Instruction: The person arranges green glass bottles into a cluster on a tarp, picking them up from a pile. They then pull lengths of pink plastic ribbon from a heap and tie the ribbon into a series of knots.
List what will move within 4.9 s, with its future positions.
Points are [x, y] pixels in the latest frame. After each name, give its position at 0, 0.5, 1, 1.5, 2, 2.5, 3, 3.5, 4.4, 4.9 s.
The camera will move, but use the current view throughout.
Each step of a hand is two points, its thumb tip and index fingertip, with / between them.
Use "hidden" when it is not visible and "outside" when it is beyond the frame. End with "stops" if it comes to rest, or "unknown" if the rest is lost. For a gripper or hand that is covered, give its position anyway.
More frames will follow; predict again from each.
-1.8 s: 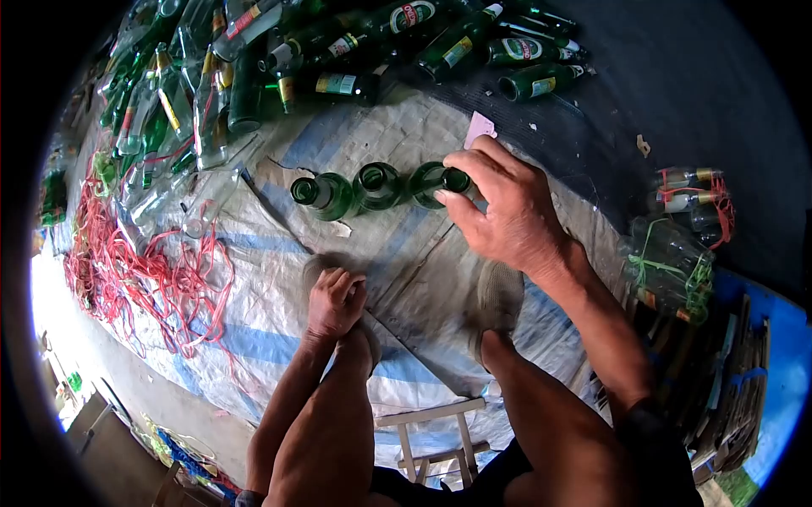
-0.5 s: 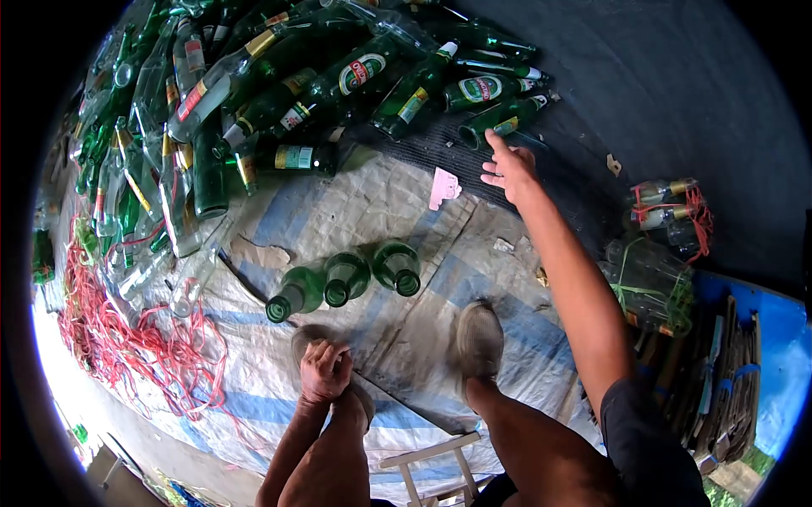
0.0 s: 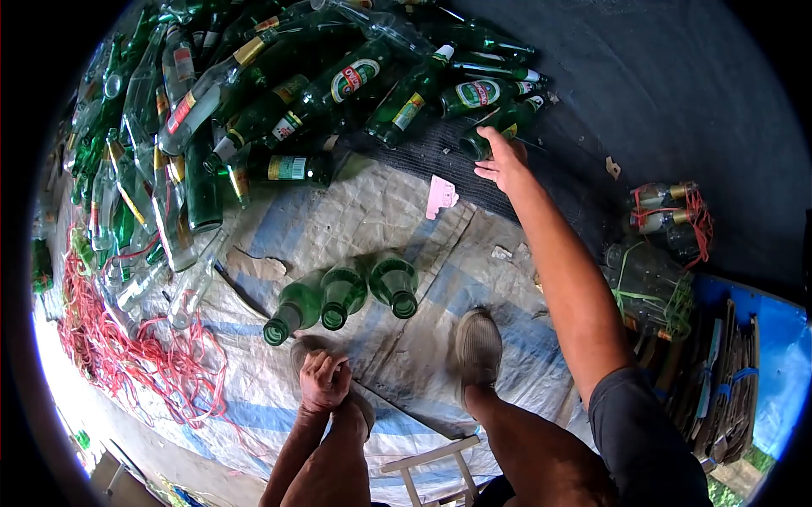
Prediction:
green beer bottle with labels: [502, 124] [486, 192] [471, 245] [475, 260] [419, 345] [331, 364] [320, 359] [316, 362] [322, 354] [322, 354]
right hand: [479, 129]/[490, 140] [479, 216]/[478, 220] [472, 224]/[489, 221] [480, 232]/[489, 223] [412, 367]/[418, 337] [347, 388]/[320, 377] [330, 380]/[307, 365] [334, 383]/[308, 353] [401, 115]/[416, 127] [385, 99]/[409, 104]

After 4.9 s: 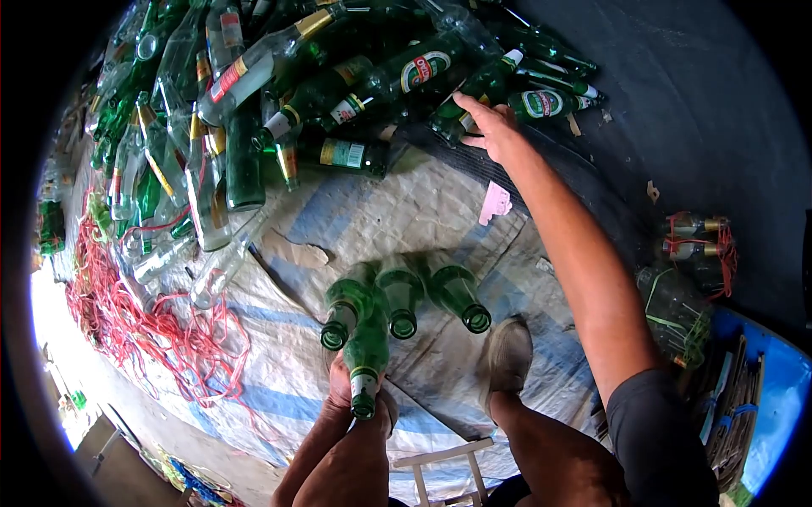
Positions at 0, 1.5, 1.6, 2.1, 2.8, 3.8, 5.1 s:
green beer bottle with labels: [475, 98] [492, 346] [466, 363] [417, 355] [412, 346] stops
right hand: [454, 96]/[473, 103] [463, 369]/[477, 333] [449, 371]/[456, 341] [415, 349]/[414, 322] [408, 347]/[410, 312] [503, 232]/[505, 230] [531, 106]/[534, 117]

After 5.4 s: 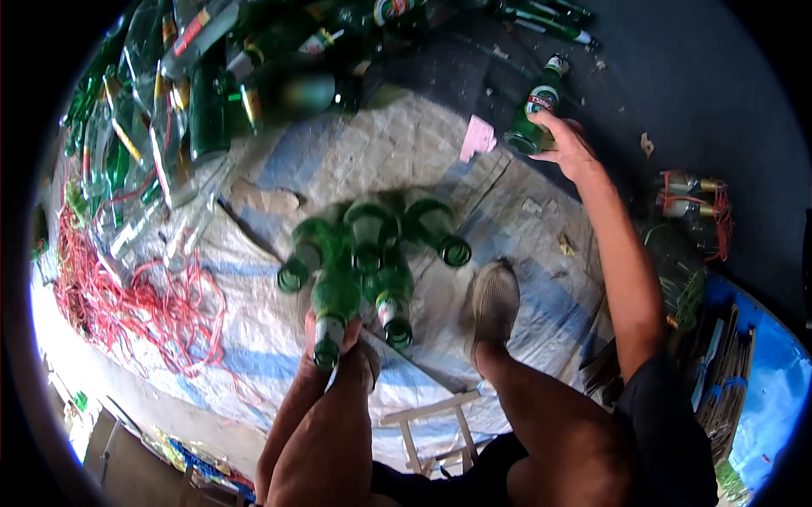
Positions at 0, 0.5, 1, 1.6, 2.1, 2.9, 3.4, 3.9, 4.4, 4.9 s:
green beer bottle with labels: [538, 109] [531, 189] [535, 220] [468, 300] [451, 302] [445, 280] [442, 276] [446, 283] stops
left hand: [354, 319]/[348, 305] [359, 315]/[352, 315] [356, 315]/[358, 306] [358, 312]/[355, 312] [357, 315]/[355, 306] [362, 315]/[349, 323] [364, 316]/[352, 319] [357, 321]/[352, 308] [355, 332]/[350, 310] [363, 316]/[356, 292]
right hand: [536, 114]/[535, 119] [521, 194]/[545, 172] [523, 217]/[537, 199] [450, 297]/[460, 255] [439, 295]/[446, 255] [441, 282]/[449, 243] [441, 279]/[447, 241] [494, 223]/[488, 200] [564, 63]/[573, 34] [580, 20]/outside

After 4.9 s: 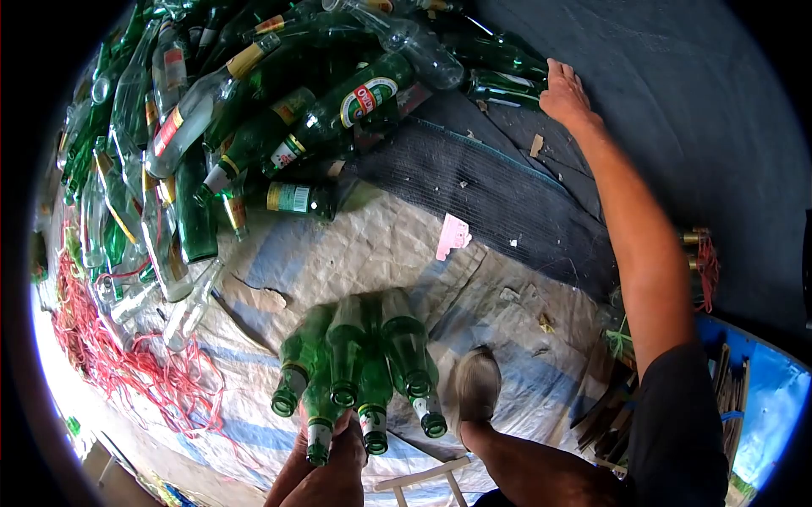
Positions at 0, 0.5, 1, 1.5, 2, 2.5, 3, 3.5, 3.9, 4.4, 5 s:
plain green glass bottle: [500, 56] [500, 56] [496, 62] [497, 76] [529, 117] [596, 236] [525, 371] [444, 449] [363, 466] [344, 455] [353, 445]
green bottle with white label: [510, 90] [507, 94] [510, 114] [508, 145] stops
left hand: [353, 397]/[345, 376] [348, 398]/[340, 375] [347, 399]/[339, 376] [346, 400]/[339, 377] [342, 405]/[338, 383] [346, 398]/[341, 397] [342, 402]/[343, 397] [341, 408]/[339, 402] [328, 408]/[324, 399] [321, 409]/[320, 400] [337, 408]/[326, 393]
right hand: [554, 90]/[552, 57] [553, 92]/[550, 68] [534, 95]/[541, 88] [526, 113]/[529, 119] [559, 159]/[567, 161] [621, 277]/[617, 279] [565, 386]/[574, 379] [482, 476]/[481, 468] [387, 492]/[383, 491] [357, 481]/[355, 481] outside/[385, 501]

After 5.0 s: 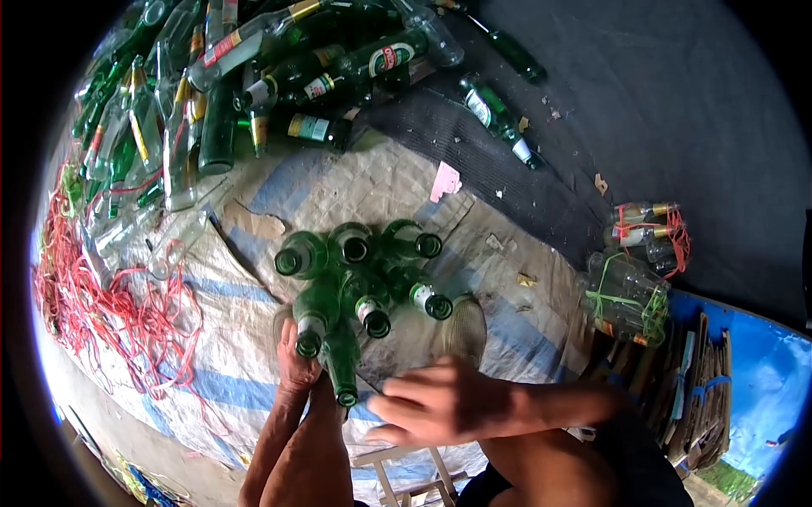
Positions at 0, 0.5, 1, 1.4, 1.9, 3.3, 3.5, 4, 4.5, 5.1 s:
plain green glass bottle: [514, 55] [514, 55] [514, 55] [514, 55] [508, 54] [546, 225] [538, 254] [536, 262] [504, 308] [401, 354]
left hand: [324, 340]/[313, 324] [324, 338]/[311, 309] [320, 341]/[310, 318] [328, 335]/[317, 313] [328, 338]/[318, 316] [324, 333]/[312, 308] [320, 336]/[307, 311] [312, 334]/[308, 315] stops
right hand: [378, 425]/[384, 398] [535, 120]/[544, 99] [530, 91]/[546, 70] [523, 84]/[540, 61] [513, 74]/[529, 60] [533, 258]/[539, 258] [525, 273]/[532, 272] [530, 245]/[539, 244] [496, 323]/[507, 289] [396, 365]/[387, 338]

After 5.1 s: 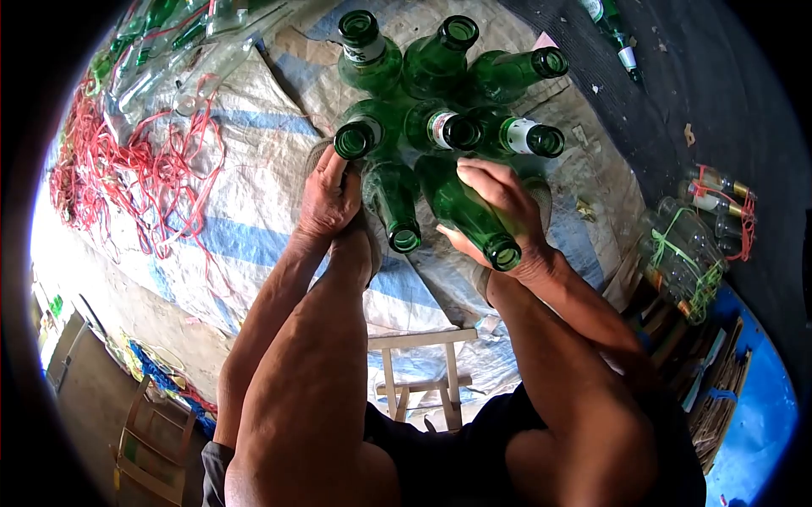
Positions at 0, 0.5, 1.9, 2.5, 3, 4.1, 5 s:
plain green glass bottle: [464, 209] [449, 202] stops
green bottle with white label: [613, 32] [613, 32] [613, 32] [603, 18] [618, 68] [523, 188] [519, 184]
left hand: [350, 169]/[359, 147] [352, 174]/[356, 151] [370, 178]/[360, 152] [373, 189]/[357, 142] [363, 193]/[353, 162] [354, 173]/[356, 151] [364, 177]/[359, 151]
right hand: [452, 223]/[458, 176] [453, 207]/[449, 164] [549, 184]/[549, 176] [619, 63]/[634, 58] [641, 115]/[645, 112] [560, 227]/[574, 199] [528, 263]/[540, 189]

